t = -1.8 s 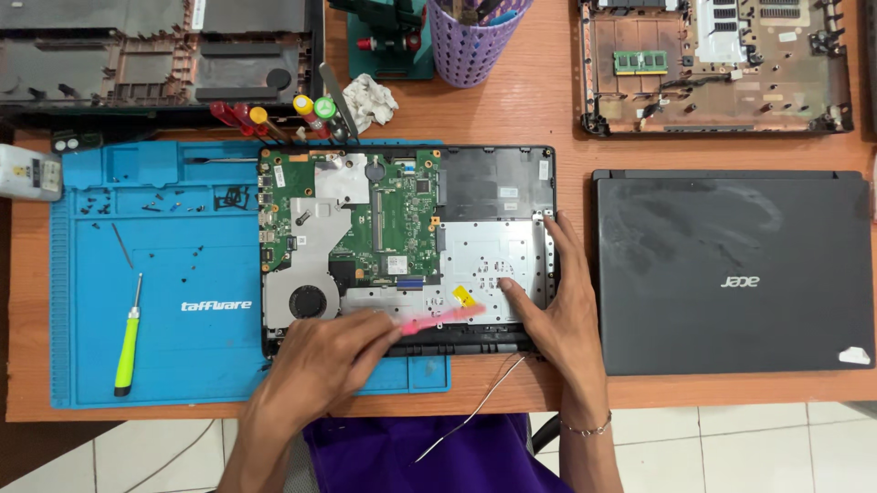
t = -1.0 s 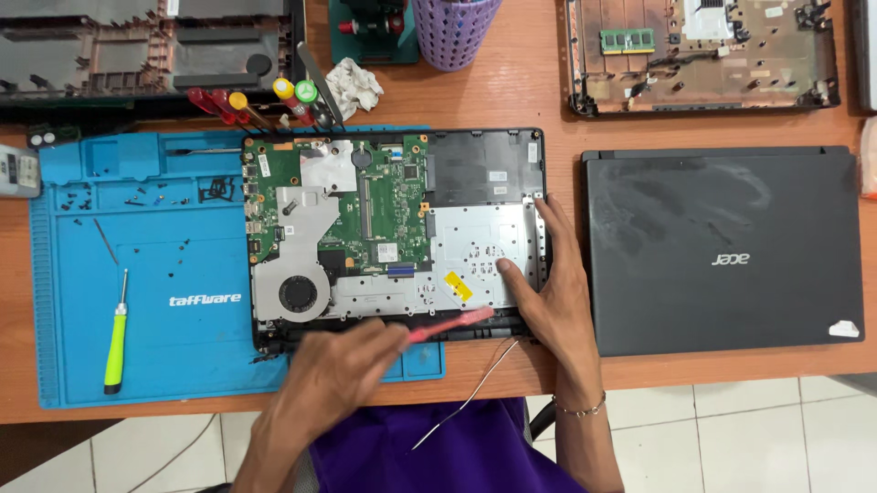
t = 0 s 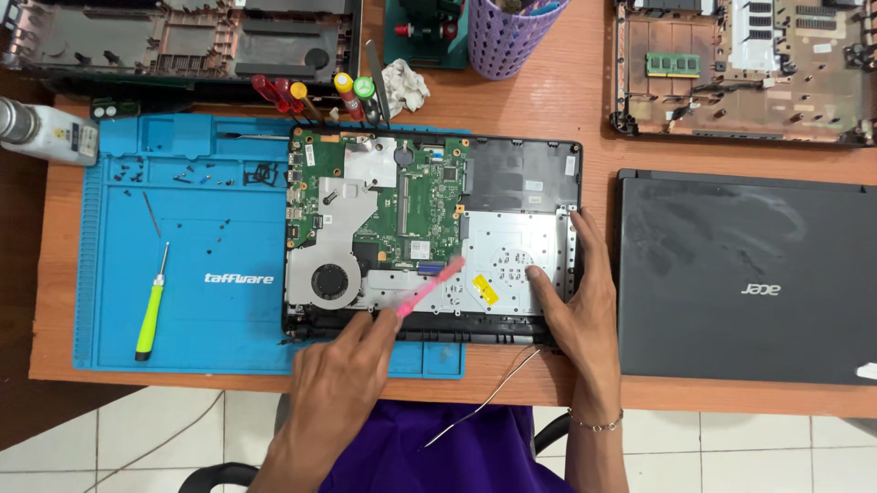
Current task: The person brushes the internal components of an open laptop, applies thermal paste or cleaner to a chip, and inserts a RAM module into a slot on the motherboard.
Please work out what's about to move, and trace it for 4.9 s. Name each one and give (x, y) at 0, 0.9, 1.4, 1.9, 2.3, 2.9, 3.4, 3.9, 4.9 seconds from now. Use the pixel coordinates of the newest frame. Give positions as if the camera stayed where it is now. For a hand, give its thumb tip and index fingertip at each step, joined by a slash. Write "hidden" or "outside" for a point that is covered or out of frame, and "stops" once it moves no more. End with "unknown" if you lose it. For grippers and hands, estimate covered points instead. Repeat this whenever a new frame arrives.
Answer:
pink toothbrush: (415, 299) (417, 289) (391, 306) (391, 294) (354, 292) (412, 272) stops
left hand: (393, 330)/(388, 321) (392, 320)/(390, 301) (358, 331)/(359, 318) (364, 327)/(359, 308) (354, 324)/(336, 308) (410, 299)/(416, 283) stops
right hand: (530, 270)/(577, 216) (530, 268)/(578, 214) (530, 268)/(577, 212) (530, 266)/(578, 212) (481, 295)/(485, 272) (454, 302)/(446, 276) (455, 301)/(445, 276) (454, 301)/(444, 275) (450, 302)/(438, 273)

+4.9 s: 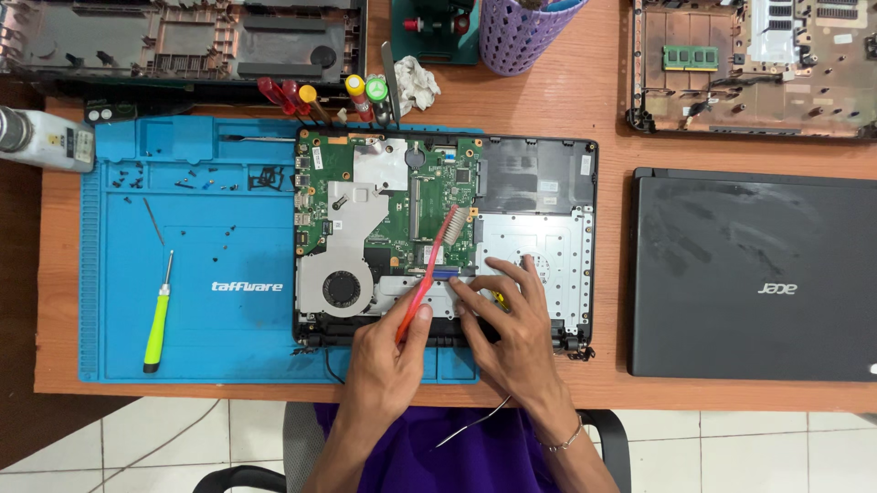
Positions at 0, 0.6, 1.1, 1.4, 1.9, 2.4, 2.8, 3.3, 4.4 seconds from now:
pink toothbrush: (426, 279) (428, 284) (430, 284) (431, 283) (432, 282) (366, 296) (366, 307) (355, 286) (381, 231)
left hand: (426, 308)/(427, 282) (426, 313)/(425, 279) (427, 314)/(428, 277) (427, 312)/(428, 277) (428, 312)/(428, 274) (344, 338)/(346, 296) (322, 355)/(342, 310) (314, 337)/(332, 290) (343, 264)/(371, 227)

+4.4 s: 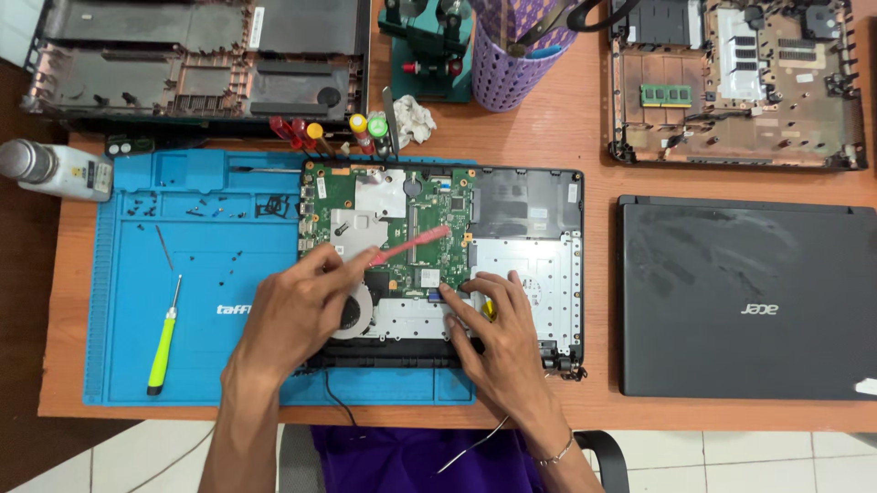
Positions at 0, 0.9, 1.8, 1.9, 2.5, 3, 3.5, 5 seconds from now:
pink toothbrush: (385, 255) (393, 212) (328, 225) (277, 263) (259, 316) (261, 307) (393, 266) (530, 61)
left hand: (349, 286)/(376, 250) (359, 240)/(387, 209) (300, 265)/(304, 232) (261, 293)/(257, 273) (254, 350)/(243, 345) (258, 342)/(247, 338) (381, 305)/(372, 291) (542, 92)/(553, 38)
right hand: (449, 321)/(441, 287) (449, 321)/(440, 286) (452, 321)/(446, 289) (454, 320)/(450, 290) (456, 320)/(455, 289) (459, 321)/(460, 291) (498, 316)/(501, 278) (595, 192)/(610, 148)

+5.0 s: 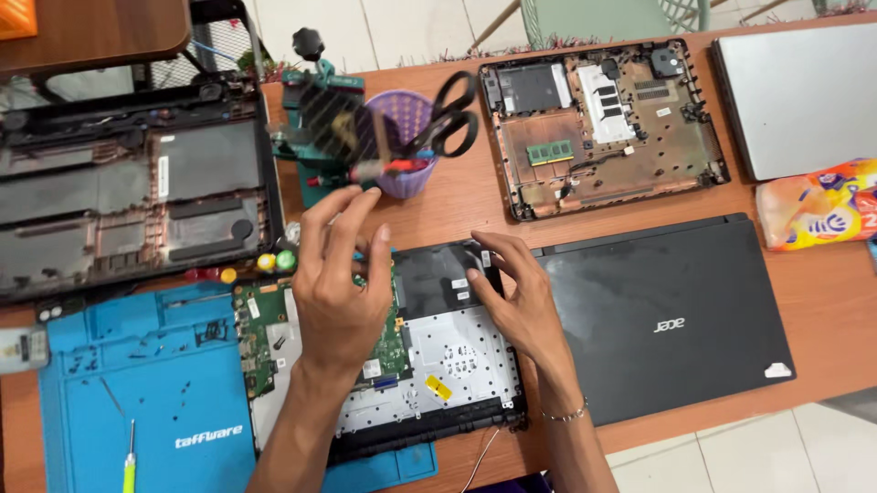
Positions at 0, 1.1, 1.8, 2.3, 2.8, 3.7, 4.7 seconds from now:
green RAM module: (550, 152) (550, 152) (550, 152) (550, 152) (532, 172) (524, 205) (376, 342)
left hand: (383, 230)/(376, 195) (260, 422)/(233, 391) (406, 355)/(400, 358) (514, 257)/(512, 247) (529, 182)/(523, 161) (510, 201)/(511, 192) (345, 350)/(348, 334)
right hand: (472, 273)/(475, 234) (481, 365)/(490, 317) (549, 334)/(547, 309) (590, 245)/(589, 236) (560, 176)/(557, 153) (556, 205)/(553, 188) (396, 357)/(389, 338)

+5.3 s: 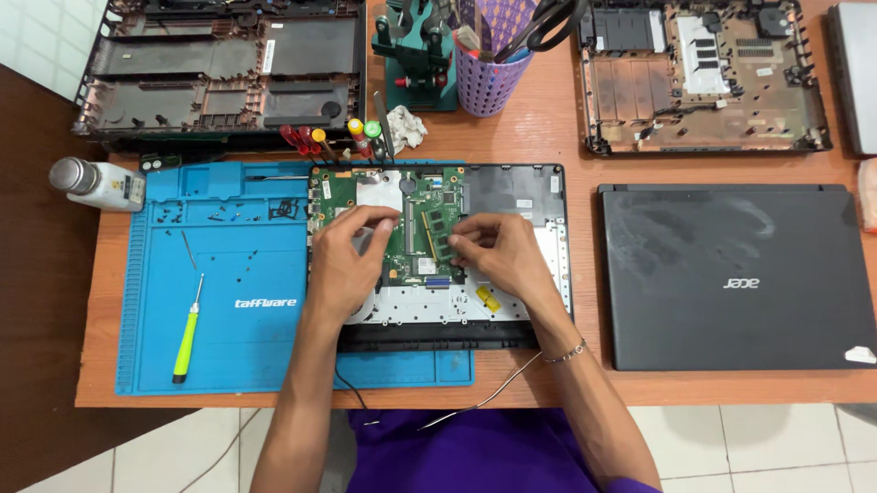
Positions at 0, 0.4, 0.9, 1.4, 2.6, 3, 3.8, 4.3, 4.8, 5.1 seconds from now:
green RAM module: (438, 234) (426, 223) stops
left hand: (389, 220)/(395, 211) (381, 231)/(387, 223) (385, 229)/(391, 221) (386, 230)/(392, 222) (386, 231)/(390, 223) (386, 231)/(392, 223) (388, 235)/(391, 224) (393, 237)/(395, 224) (396, 236)/(399, 215) (403, 233)/(420, 197)
right hand: (454, 239)/(452, 233) (440, 231)/(440, 193) (432, 230)/(436, 193) (431, 231)/(434, 195) (426, 229)/(429, 196) (426, 231)/(430, 198) (428, 231)/(432, 194) (431, 233)/(430, 211) (433, 234)/(430, 203) (431, 240)/(432, 211)

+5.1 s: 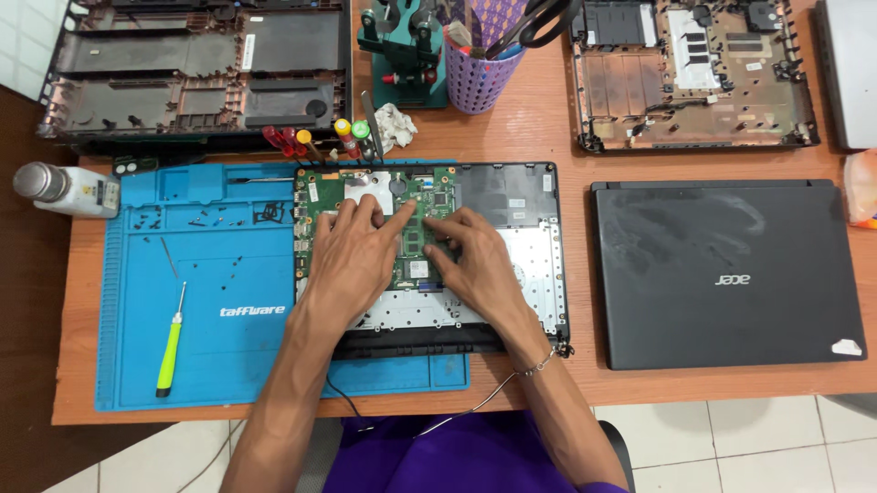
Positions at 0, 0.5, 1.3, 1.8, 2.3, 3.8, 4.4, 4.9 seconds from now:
left hand: (394, 243)/(411, 205) (377, 247)/(415, 202) (377, 250)/(410, 212) (423, 263)/(416, 214) (425, 268)/(423, 219) (426, 279)/(428, 233) (409, 287)/(401, 281) (499, 255)/(495, 253)
right hand: (424, 250)/(423, 219) (424, 253)/(425, 221) (419, 257)/(426, 219) (446, 262)/(443, 231) (518, 273)/(519, 248) (543, 276)/(546, 257) (571, 272)/(569, 271) (618, 267)/(621, 253)

